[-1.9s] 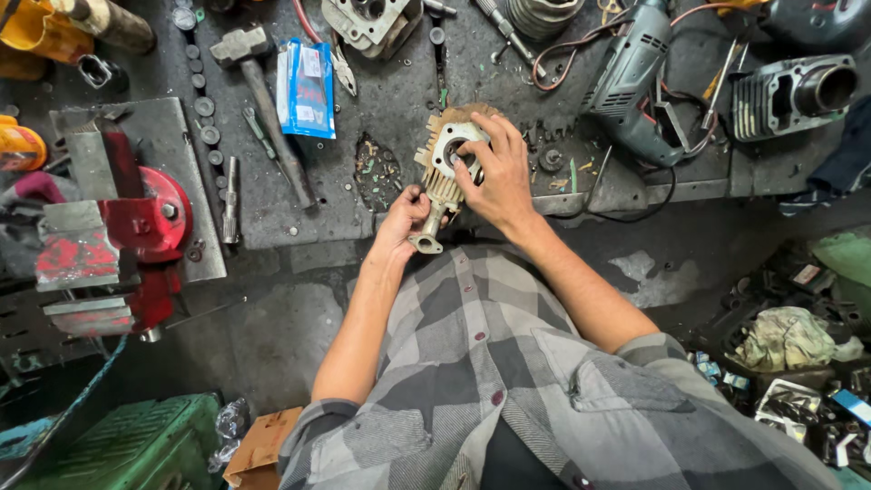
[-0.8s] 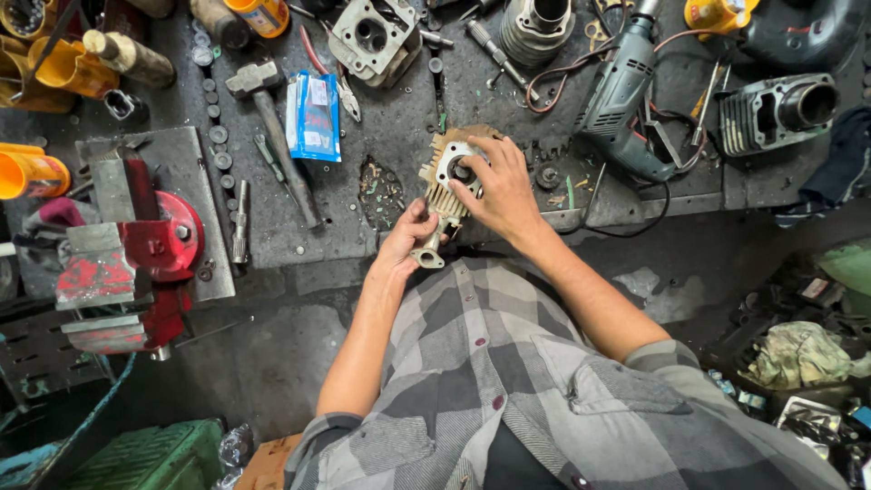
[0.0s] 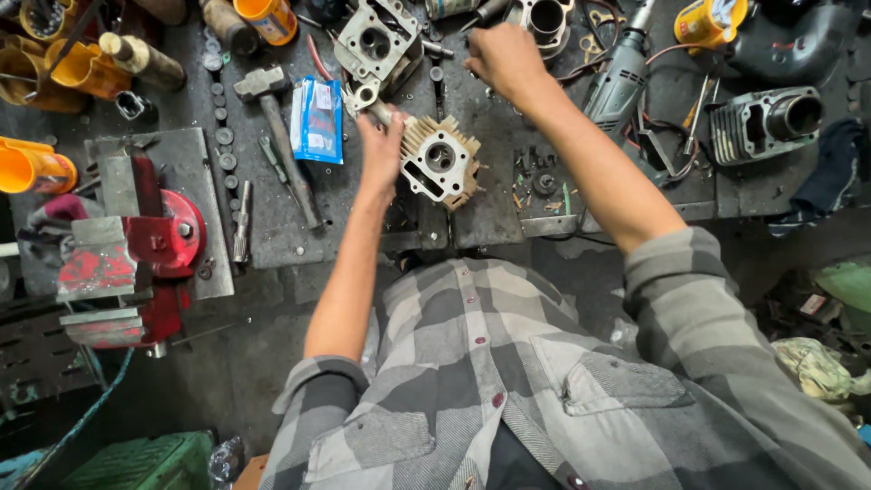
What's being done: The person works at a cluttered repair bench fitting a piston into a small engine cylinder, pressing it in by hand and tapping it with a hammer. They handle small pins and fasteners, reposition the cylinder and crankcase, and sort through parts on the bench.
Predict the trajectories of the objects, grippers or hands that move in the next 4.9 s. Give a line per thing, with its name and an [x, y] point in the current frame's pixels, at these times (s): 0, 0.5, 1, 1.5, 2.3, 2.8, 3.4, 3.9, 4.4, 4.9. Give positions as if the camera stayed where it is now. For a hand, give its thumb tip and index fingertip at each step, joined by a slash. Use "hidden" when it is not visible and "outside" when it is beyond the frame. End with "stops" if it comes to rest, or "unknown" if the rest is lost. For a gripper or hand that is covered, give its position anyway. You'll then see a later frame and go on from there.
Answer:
thin metal engine valve: hidden hidden [500, 142] hidden hidden hidden hidden hidden [637, 49] [454, 163]
left hand: [400, 103]/[387, 97] [428, 124]/[382, 105] [389, 140]/[385, 139] [430, 209]/[422, 212] [432, 211]/[417, 200] stops
right hand: [456, 62]/[470, 54] [490, 85]/[503, 76] [497, 161]/[509, 121] [448, 165]/[456, 156] [454, 187]/[453, 159] [443, 185]/[444, 169] [443, 182]/[445, 169] [448, 180]/[450, 167] [636, 28]/[642, 13] [457, 165]/[471, 162]

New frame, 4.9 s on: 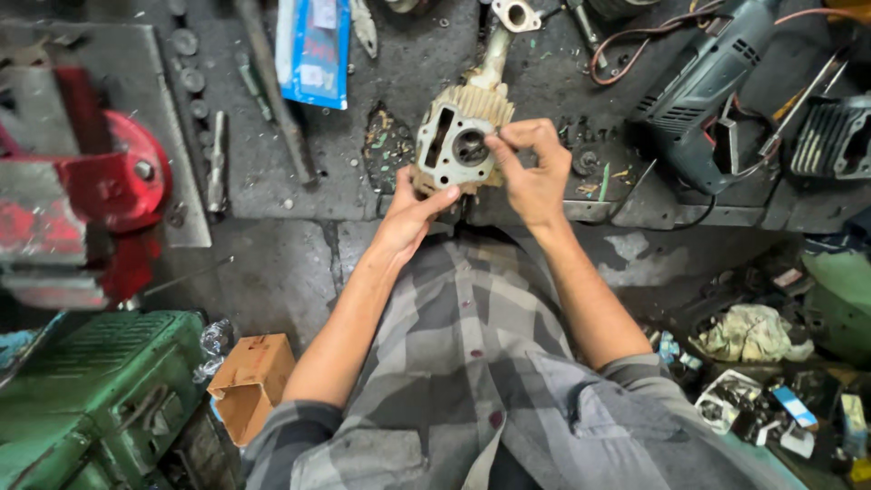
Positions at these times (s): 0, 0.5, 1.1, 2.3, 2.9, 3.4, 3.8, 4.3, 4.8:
thin metal engine valve: [487, 139] [478, 145] hidden hidden hidden hidden [478, 141] [472, 144] [469, 148]
right hand: [491, 140]/[509, 142] [479, 162]/[486, 149] [470, 164]/[476, 144] [470, 161]/[475, 146] [474, 161]/[480, 146] [793, 160]/[848, 146] [486, 137]/[506, 136] [473, 145]/[494, 144] [478, 168]/[482, 147]

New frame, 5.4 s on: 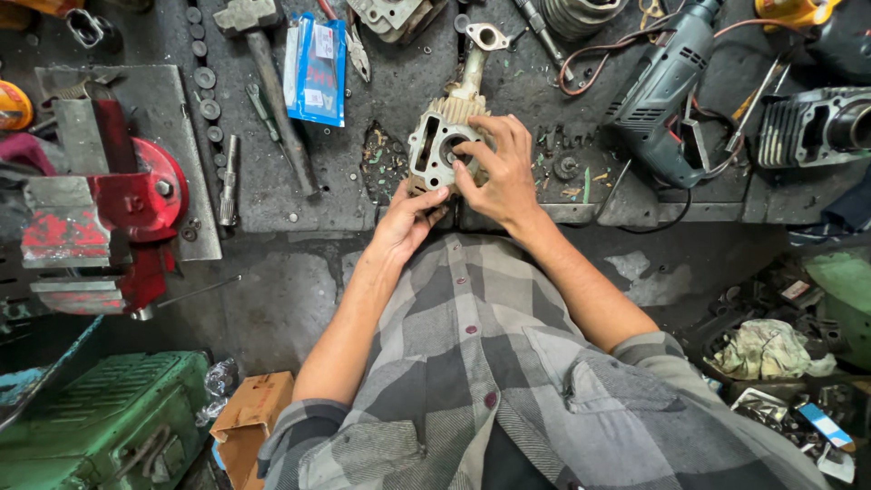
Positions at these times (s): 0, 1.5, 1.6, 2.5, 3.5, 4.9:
tan finned cylinder head with intake pipe: [450, 147] [452, 141] [452, 143] [449, 149] [458, 153] [486, 166]
thin metal engine valve: hidden hidden hidden [578, 65] [466, 147] [485, 167]
left hand: [442, 192]/[431, 171] [436, 193]/[420, 179] [414, 178]/[395, 169] [481, 40]/[476, 47] [383, 158]/[383, 147] [454, 207]/[449, 198]

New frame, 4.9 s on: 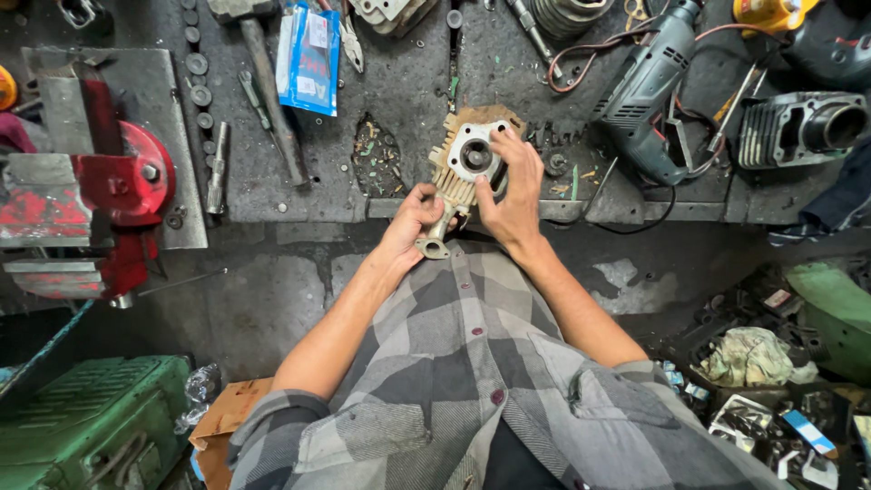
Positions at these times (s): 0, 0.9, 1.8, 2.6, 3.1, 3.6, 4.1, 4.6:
tan finned cylinder head with intake pipe: [476, 158] [474, 157] [474, 156] [478, 156] [443, 147] [463, 137] [493, 142] [527, 125]
left hand: [445, 201]/[439, 192] [444, 202]/[440, 192] [443, 202]/[437, 193] [444, 204]/[437, 192] [336, 111]/[324, 96] [403, 46]/[388, 22] [452, 92]/[412, 35] [329, 113]/[307, 32]
right hand: [480, 179]/[494, 146] [478, 170]/[484, 153] [477, 168]/[484, 153] [547, 101]/[546, 99] [506, 42]/[516, 29] [528, 24]/[536, 23] [538, 156]/[510, 152] [545, 159]/[568, 130]

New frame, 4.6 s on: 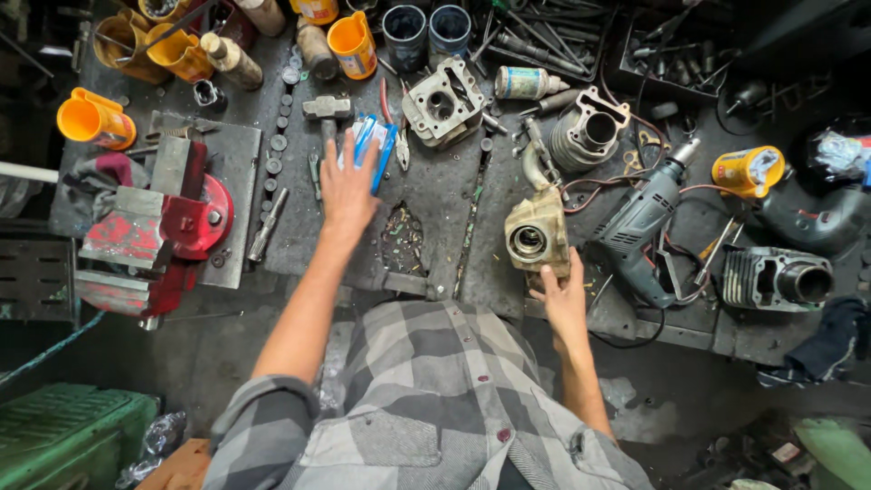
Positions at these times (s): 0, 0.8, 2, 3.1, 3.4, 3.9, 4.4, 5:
blue plastic parts packet: [370, 147] [431, 293] [369, 343] [467, 271] [439, 250] [380, 238] [369, 227] [394, 188]
left hand: [373, 196]/[372, 136] [413, 273]/[404, 273] [349, 336]/[348, 329] [368, 150]/[356, 127] [409, 255]/[415, 247] [338, 222]/[336, 208] [350, 189]/[361, 193] [355, 191]/[356, 183]
right hand: [548, 265]/[571, 244] [448, 295]/[443, 282] [395, 338]/[388, 336] [499, 287]/[485, 287] [476, 255]/[466, 245] [375, 266]/[387, 266] [371, 248]/[373, 261] [399, 222]/[387, 227]

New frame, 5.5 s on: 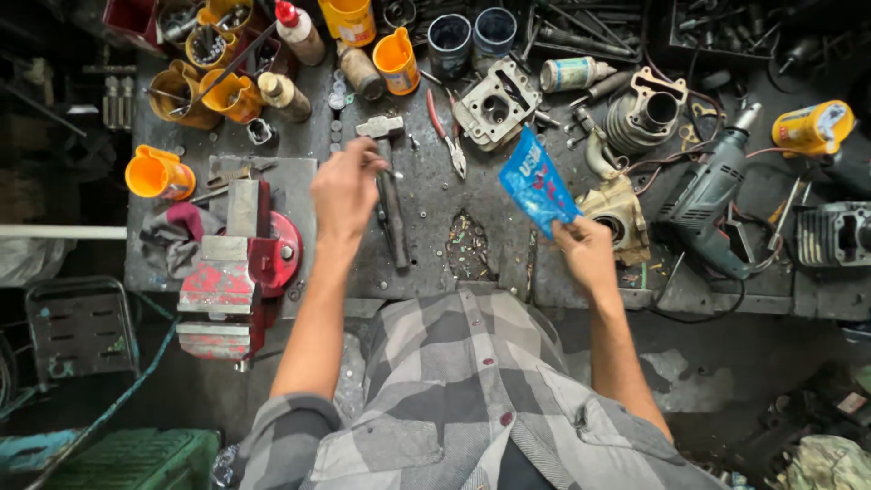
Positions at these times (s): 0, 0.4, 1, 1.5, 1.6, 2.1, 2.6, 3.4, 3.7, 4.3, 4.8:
blue plastic parts packet: [539, 184] [497, 195] [366, 335] hidden hidden hidden hidden hidden hidden hidden hidden
small metal pin: hidden hidden hidden hidden hidden hidden hidden hidden hidden [550, 184] [611, 270]
left hand: [379, 161]/[372, 149] [413, 159]/[399, 144] [360, 317]/[348, 305] [419, 265]/[412, 257] [425, 266]/[418, 258] [445, 272]/[438, 264] [474, 265]/[466, 257] [472, 257]/[460, 251] [472, 278]/[461, 271] [466, 211]/[457, 181] [524, 134]/[507, 60]
right hand: [552, 224]/[545, 223] [521, 229]/[513, 229] [460, 223]/[452, 223] [472, 240]/[469, 244] [463, 237]/[459, 243] [430, 241]/[429, 238] [496, 252]/[489, 251] [509, 266]/[499, 268] [416, 176]/[410, 150] [542, 193]/[557, 194] [612, 269]/[643, 271]

